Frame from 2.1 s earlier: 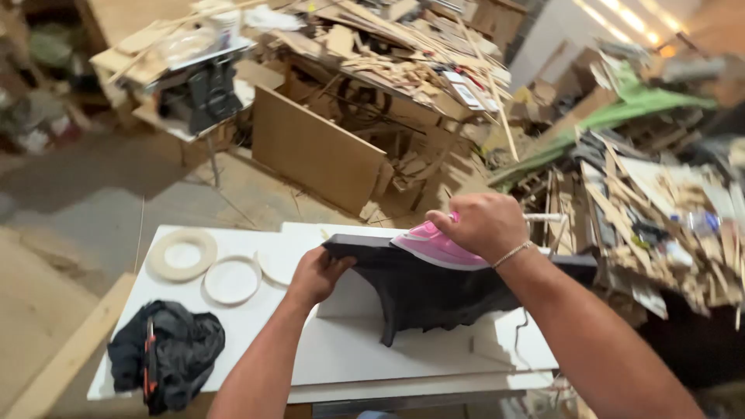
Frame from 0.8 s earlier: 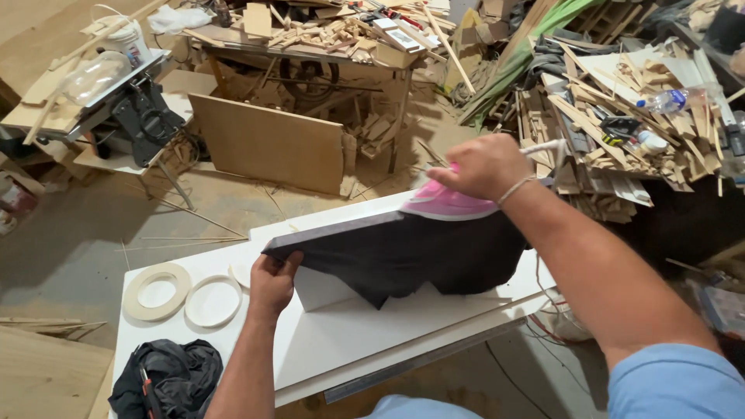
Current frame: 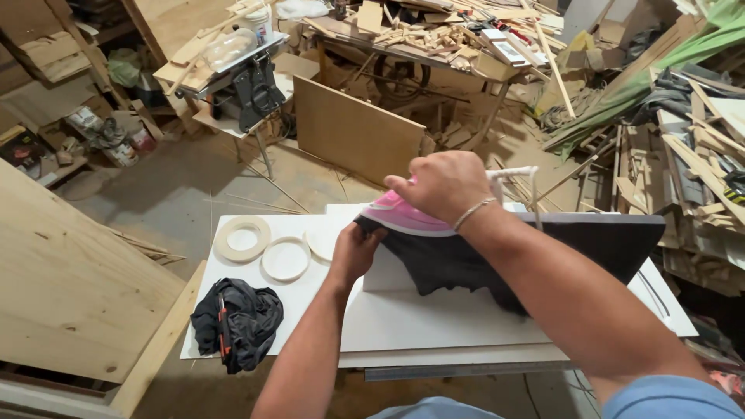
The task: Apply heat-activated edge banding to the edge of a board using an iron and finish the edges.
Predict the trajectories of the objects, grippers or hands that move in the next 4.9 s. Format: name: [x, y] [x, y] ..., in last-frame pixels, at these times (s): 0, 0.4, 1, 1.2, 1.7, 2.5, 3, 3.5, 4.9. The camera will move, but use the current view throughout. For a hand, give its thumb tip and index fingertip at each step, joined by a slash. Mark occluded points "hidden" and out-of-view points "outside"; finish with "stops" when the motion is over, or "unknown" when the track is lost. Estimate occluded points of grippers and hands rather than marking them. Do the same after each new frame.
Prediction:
pink clothes iron: [410, 213] [392, 218] [485, 219] [533, 219] [569, 213] [470, 210] [468, 210] [469, 211] [381, 214]
black pressing cloth: [477, 262] [521, 244] [460, 267] [462, 255] [466, 261] [477, 259] [476, 256] [473, 259] [467, 266]
left hand: [387, 228]/[383, 226] [379, 239]/[377, 234] [368, 233]/[363, 225] [368, 233]/[363, 227] [370, 235]/[366, 226] [384, 221]/[380, 205] [382, 220]/[377, 206] [373, 221]/[369, 208] [389, 243]/[384, 243]
right hand: [391, 183]/[422, 187] [369, 188]/[390, 190] [461, 183]/[498, 205] [511, 181]/[551, 203] [558, 184]/[585, 186] [453, 180]/[486, 184] [452, 180]/[486, 183] [449, 179]/[487, 184] [359, 181]/[393, 182]

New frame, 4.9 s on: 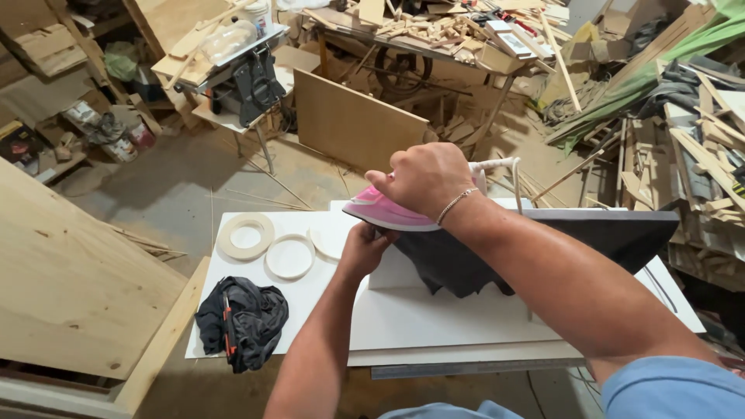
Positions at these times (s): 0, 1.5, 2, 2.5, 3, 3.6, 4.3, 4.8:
pink clothes iron: [393, 209] [423, 202] [485, 199] [551, 199] [605, 202] [593, 209] [484, 208] [415, 217]
black pressing cloth: [477, 262] [480, 265] [482, 255] [492, 253] [503, 254] [504, 257] [488, 255] [471, 264]
right hand: [371, 176]/[405, 176] [394, 165]/[422, 175] [458, 165]/[488, 176] [525, 162]/[554, 174] [580, 164]/[608, 179] [586, 177]/[616, 187] [469, 183]/[507, 185] [396, 186]/[430, 187]

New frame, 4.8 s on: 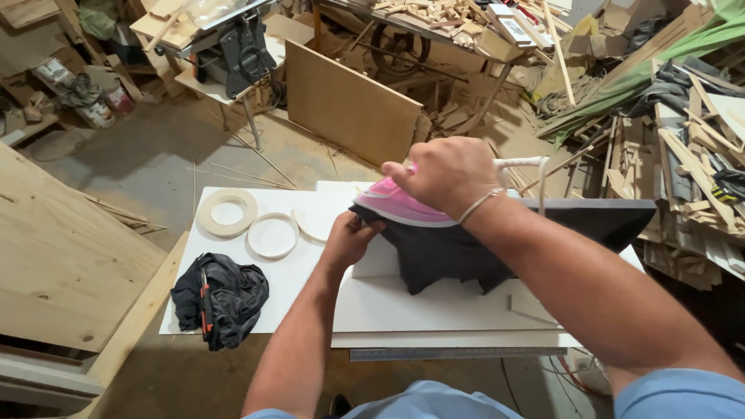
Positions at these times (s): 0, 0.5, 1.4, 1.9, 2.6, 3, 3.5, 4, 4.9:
pink clothes iron: [407, 204] [430, 201] [560, 194] [593, 196] [646, 194] [655, 193] [666, 196] [653, 198] [587, 191]
black pressing cloth: [460, 254] [467, 249] [517, 234] [516, 236] [541, 234] [553, 239] [542, 231] [560, 236] [521, 244]
white laminated board: [378, 260] [386, 259] [446, 230] [453, 242] [474, 246] [500, 236] [502, 239] [504, 241] [481, 243]
left hand: [389, 224]/[386, 221] [381, 226]/[379, 223] [471, 208]/[443, 146] [471, 218]/[452, 161] [476, 217]/[453, 167] [477, 211]/[455, 170] [474, 208]/[458, 190] [485, 210]/[460, 198] [477, 204]/[450, 197]
right hand: [389, 171]/[424, 173] [414, 171]/[443, 175] [549, 167]/[579, 167] [583, 173]/[607, 176] [635, 167]/[659, 173] [645, 169]/[665, 175] [654, 167]/[675, 171] [633, 166]/[653, 172] [558, 163]/[573, 167]

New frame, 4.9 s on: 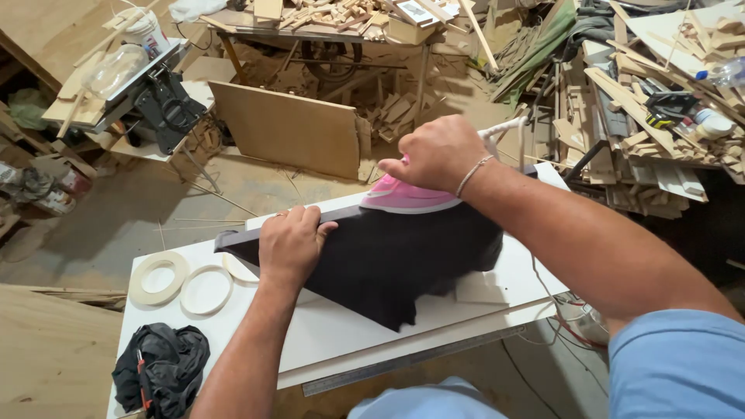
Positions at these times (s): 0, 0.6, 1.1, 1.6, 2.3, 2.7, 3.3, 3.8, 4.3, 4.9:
pink clothes iron: [411, 193] [450, 186] [521, 164] [532, 162] [580, 211] [573, 223] [574, 245] stops
black pressing cloth: [384, 256] [385, 251] [411, 235] [409, 234] [416, 226] [423, 222] [428, 218] [416, 230] [424, 232] [448, 218]
white laminated board: [355, 262] [361, 263] [369, 257] [376, 254] [401, 239] [403, 236] [403, 232] [399, 234] [400, 241] [401, 264]
right hand: [386, 169]/[416, 163] [431, 166]/[462, 163] [506, 134]/[536, 134] [513, 127]/[548, 138] [575, 219]/[585, 223] [566, 236]/[576, 240] [555, 275]/[572, 277] [519, 204]/[512, 201] [543, 198]/[527, 214] [596, 157]/[576, 149]

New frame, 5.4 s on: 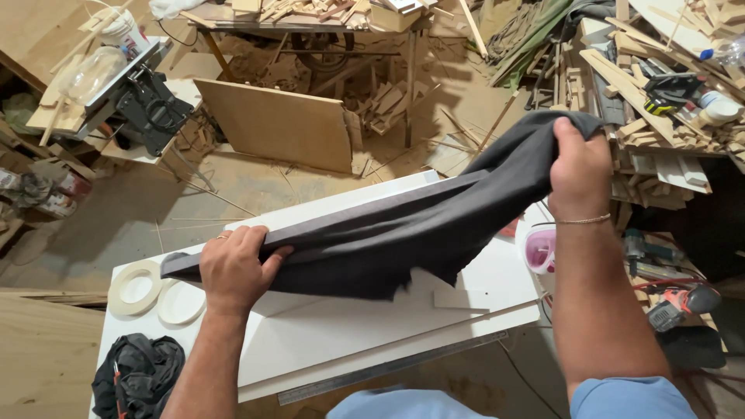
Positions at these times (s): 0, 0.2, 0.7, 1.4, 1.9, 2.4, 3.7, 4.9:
black pressing cloth: [396, 235] [389, 232] [322, 257] [341, 256] [329, 274] [224, 298] [153, 330] [153, 330]
white laminated board: [355, 268] [412, 257] [451, 221] [368, 261] [338, 272] [366, 247] [251, 269] [373, 235]
small white rectangular block: [461, 299] [461, 299] [461, 299] [461, 299] [461, 299] [461, 299] hidden [477, 282]
left hand: [288, 246]/[261, 240] [288, 245]/[262, 240] [292, 251]/[266, 233] [243, 262]/[218, 258] [162, 286]/[165, 289] [0, 340]/outside [176, 278]/[178, 268] [316, 236]/[303, 231]
right hand: [564, 120]/[559, 126] [594, 122]/[589, 121] [365, 266]/[362, 248] [434, 217]/[438, 175] [413, 224]/[428, 182] [415, 221]/[428, 181] [309, 265]/[313, 237] [485, 263]/[457, 258]

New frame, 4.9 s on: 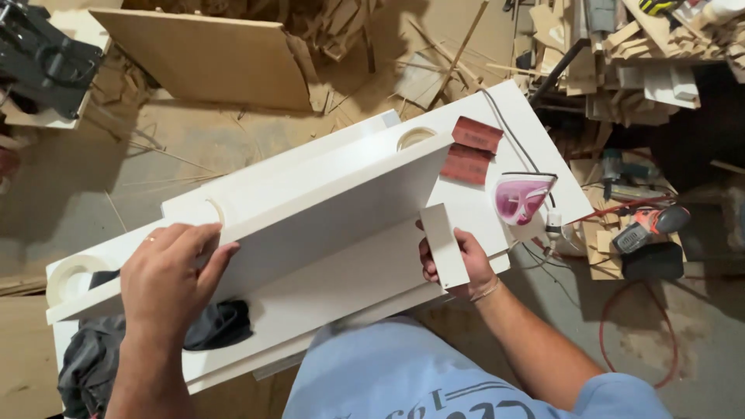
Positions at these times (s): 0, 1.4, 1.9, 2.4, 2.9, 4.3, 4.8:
white laminated board: [309, 227] [267, 250] [254, 259] [245, 264] [235, 269] [243, 268] [247, 260]
small white rectangular block: [443, 246] [360, 262] [346, 272] [328, 225] [301, 185] [394, 162] [354, 179]
left hand: [233, 243]/[217, 238] [209, 269]/[174, 263] [205, 259]/[169, 255] [198, 263]/[165, 255] [190, 265]/[159, 259] [197, 270]/[156, 276] [153, 290]/[137, 283]
right hand: [450, 231]/[420, 227] [333, 251]/[331, 235] [323, 253]/[313, 232] [283, 227]/[303, 185] [291, 237]/[273, 175] [375, 201]/[363, 142] [338, 225]/[330, 165]

